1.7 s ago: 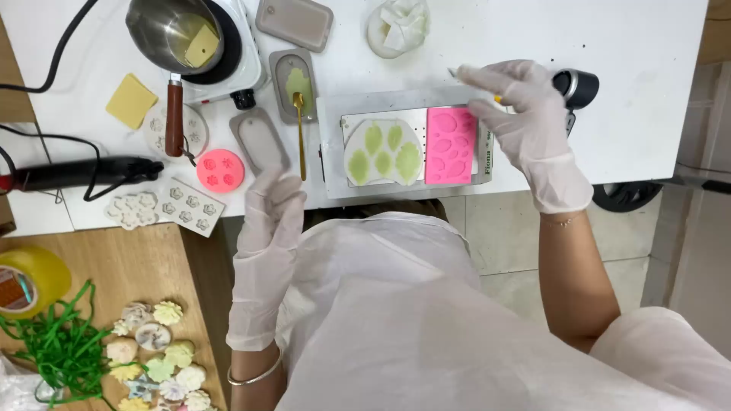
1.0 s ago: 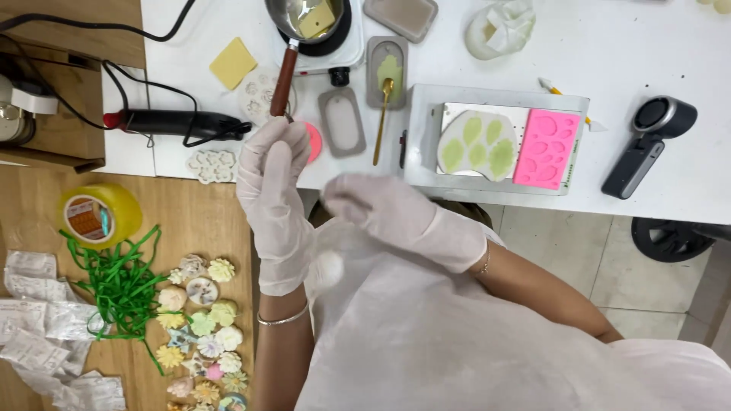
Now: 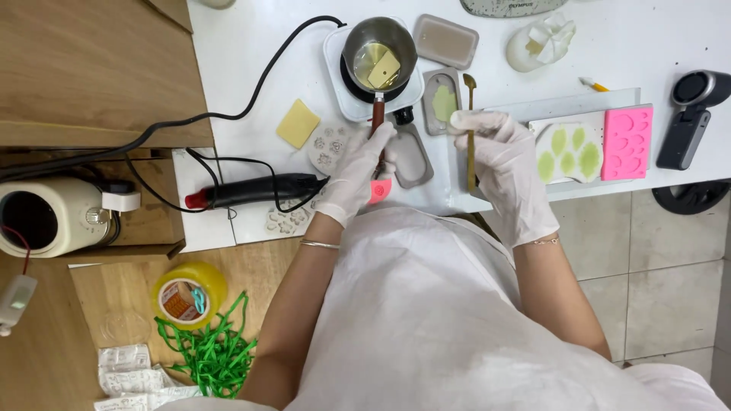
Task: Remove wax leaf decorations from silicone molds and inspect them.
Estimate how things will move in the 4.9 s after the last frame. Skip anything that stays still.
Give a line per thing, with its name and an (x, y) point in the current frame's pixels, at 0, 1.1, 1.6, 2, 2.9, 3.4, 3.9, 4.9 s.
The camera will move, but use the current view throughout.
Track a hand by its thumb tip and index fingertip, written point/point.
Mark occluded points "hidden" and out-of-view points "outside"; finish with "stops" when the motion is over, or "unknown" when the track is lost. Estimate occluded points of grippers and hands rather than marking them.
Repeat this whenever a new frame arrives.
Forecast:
gold spoon: (471, 131) (414, 66) (414, 72) (426, 55) (412, 59) (397, 57) (401, 65) (411, 72)
small steel saucepan with wooden handle: (379, 55) (395, 58) (387, 58) (390, 58) (388, 59) (387, 57) (384, 59) (371, 73)
left hand: (387, 125)/(392, 131) (391, 131)/(382, 139) (386, 131)/(380, 139) (388, 132)/(379, 138) (388, 132)/(379, 136) (387, 132)/(380, 133) (387, 134)/(377, 141) (372, 126)/(319, 97)
right hand: (465, 141)/(462, 123) (421, 68)/(418, 63) (420, 74)/(415, 67) (447, 44)/(437, 49) (415, 59)/(412, 55) (411, 55)/(405, 53) (404, 55)/(400, 51) (417, 99)/(442, 53)

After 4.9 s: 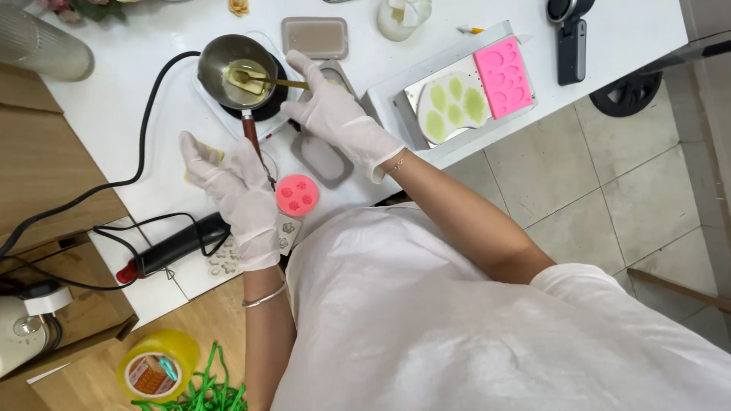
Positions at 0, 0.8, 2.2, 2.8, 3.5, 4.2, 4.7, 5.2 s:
gold spoon: (278, 81) (372, 70) (372, 70) (372, 70) (372, 70) (372, 70) hidden hidden
white silicone leaf mold: (453, 106) (488, 98) (522, 102) (524, 81) (557, 40) (568, 38) (577, 37) (576, 36)
serrated green wax leaf: (435, 126) (467, 121) (492, 123) (487, 98) (548, 80) (556, 81) stops
left hand: (248, 146)/(186, 138) (455, 105)/(438, 105) (495, 84)/(497, 81) (538, 92)/(504, 68) (532, 71)/(513, 52) (536, 72)/(521, 51) stops
right hand: (289, 104)/(297, 54) (556, 116)/(546, 113) (568, 43)/(551, 41) (568, 51)/(542, 59) (599, 33)/(568, 37) (577, 64)/(558, 61) (587, 62)/(555, 46) (590, 67)/(588, 76)

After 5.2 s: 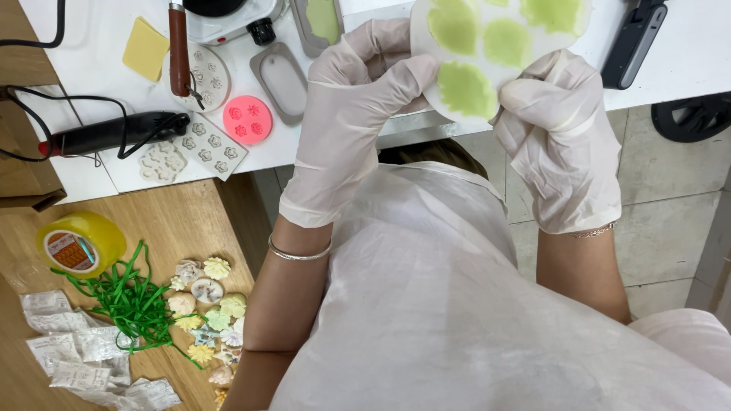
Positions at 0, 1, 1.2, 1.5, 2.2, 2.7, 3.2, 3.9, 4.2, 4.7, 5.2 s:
white silicone leaf mold: (493, 34) (433, 28) (422, 42) (413, 69) (409, 66) stops
serrated green wax leaf: (466, 89) (457, 65) (445, 82) (431, 104) (423, 100) (414, 100) (415, 100) (417, 102) (413, 101) (418, 105) (419, 104)
left hand: (425, 66)/(429, 32) (416, 76)/(402, 57) (411, 91)/(399, 65) (402, 113)/(393, 93) (399, 118)/(383, 80) (409, 122)/(375, 80) (408, 121)/(377, 78) (406, 125)/(384, 85) (406, 121)/(376, 84) (407, 128)/(392, 95) (408, 127)/(392, 105)
right hand: (513, 88)/(506, 99) (447, 96)/(491, 31) (433, 104)/(470, 48) (420, 128)/(453, 75) (418, 128)/(447, 79) (409, 126)/(441, 80) (423, 113)/(441, 71) (430, 108)/(452, 63) (419, 120)/(443, 78) (417, 128)/(420, 81) (415, 126)/(418, 78)

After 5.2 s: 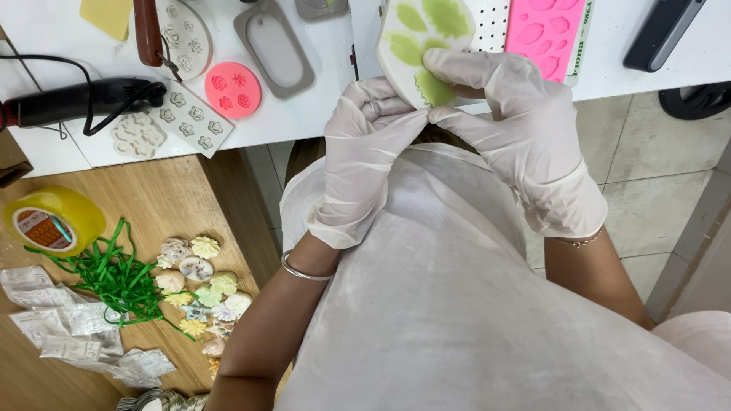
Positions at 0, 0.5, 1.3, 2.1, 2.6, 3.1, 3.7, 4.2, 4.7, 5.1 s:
serrated green wax leaf: (435, 88) (445, 88) (449, 86) (451, 80) (437, 80) (437, 81) (440, 79) (443, 73) (460, 65) (493, 66)
left hand: (420, 114)/(402, 87) (431, 117)/(414, 91) (434, 114)/(417, 82) (438, 112)/(421, 77) (422, 104)/(409, 70) (422, 104)/(406, 69) (427, 108)/(412, 71) (431, 108)/(418, 73) (434, 106)/(415, 70) (421, 105)/(402, 75)
right hand: (430, 114)/(439, 58) (433, 106)/(446, 58) (437, 104)/(449, 53) (446, 94)/(458, 42) (442, 106)/(455, 44) (439, 107)/(452, 43) (439, 103)/(451, 42) (437, 95)/(452, 37) (460, 78)/(463, 43) (513, 62)/(488, 58)

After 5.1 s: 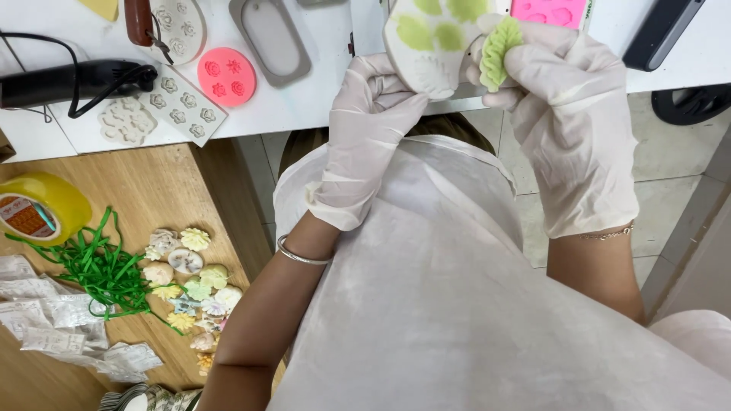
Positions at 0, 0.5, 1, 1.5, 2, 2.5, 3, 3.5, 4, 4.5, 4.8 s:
white silicone leaf mold: (436, 34) (457, 3) stops
serrated green wax leaf: (499, 53) (488, 68) (491, 84) (499, 78) (500, 78) (494, 83) (494, 67) (494, 57) (501, 54) (504, 56) (506, 56)
left hand: (424, 94)/(405, 63) (400, 60)/(374, 71) (498, 51)/(480, 61) (502, 38)/(499, 57) (513, 35)/(497, 69) (509, 36)/(498, 61) (502, 18)/(489, 49) (498, 7)/(491, 38) (503, 0)/(495, 42) (510, 1)/(492, 47) outside/(498, 46)
right hand: (520, 48)/(494, 44) (498, 81)/(503, 5) (499, 95)/(534, 7) (497, 97)/outside (505, 97)/outside (499, 102)/(537, 0) (497, 93)/outside (498, 80)/outside (500, 79)/outside stops

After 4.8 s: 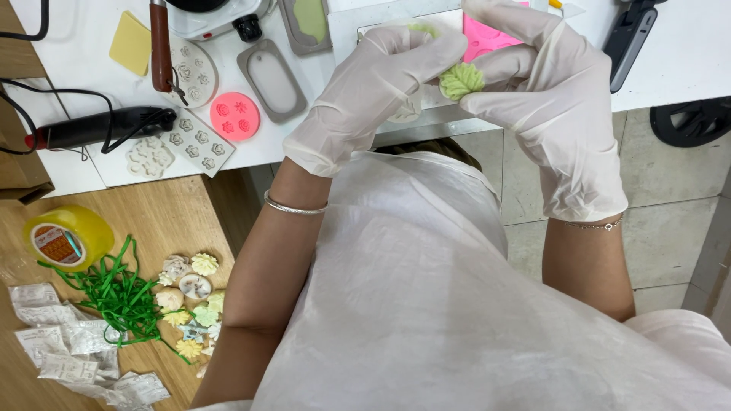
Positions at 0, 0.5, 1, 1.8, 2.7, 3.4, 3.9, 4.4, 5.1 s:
serrated green wax leaf: (461, 81) (464, 81) (464, 83) outside outside (685, 16) (462, 16) (500, 1) outside
black handheld fan: (636, 31) (636, 31) (636, 31) (636, 31) outside outside outside outside outside
left hand: (456, 37)/(456, 74) (459, 30)/(449, 79) (462, 41)/(457, 77) outside (708, 18)/(671, 4) (495, 44)/outside (347, 18)/outside outside outside
right hand: (462, 99)/(483, 11) (473, 104)/(494, 18) (471, 107)/(494, 17) outside outside outside outside outside outside

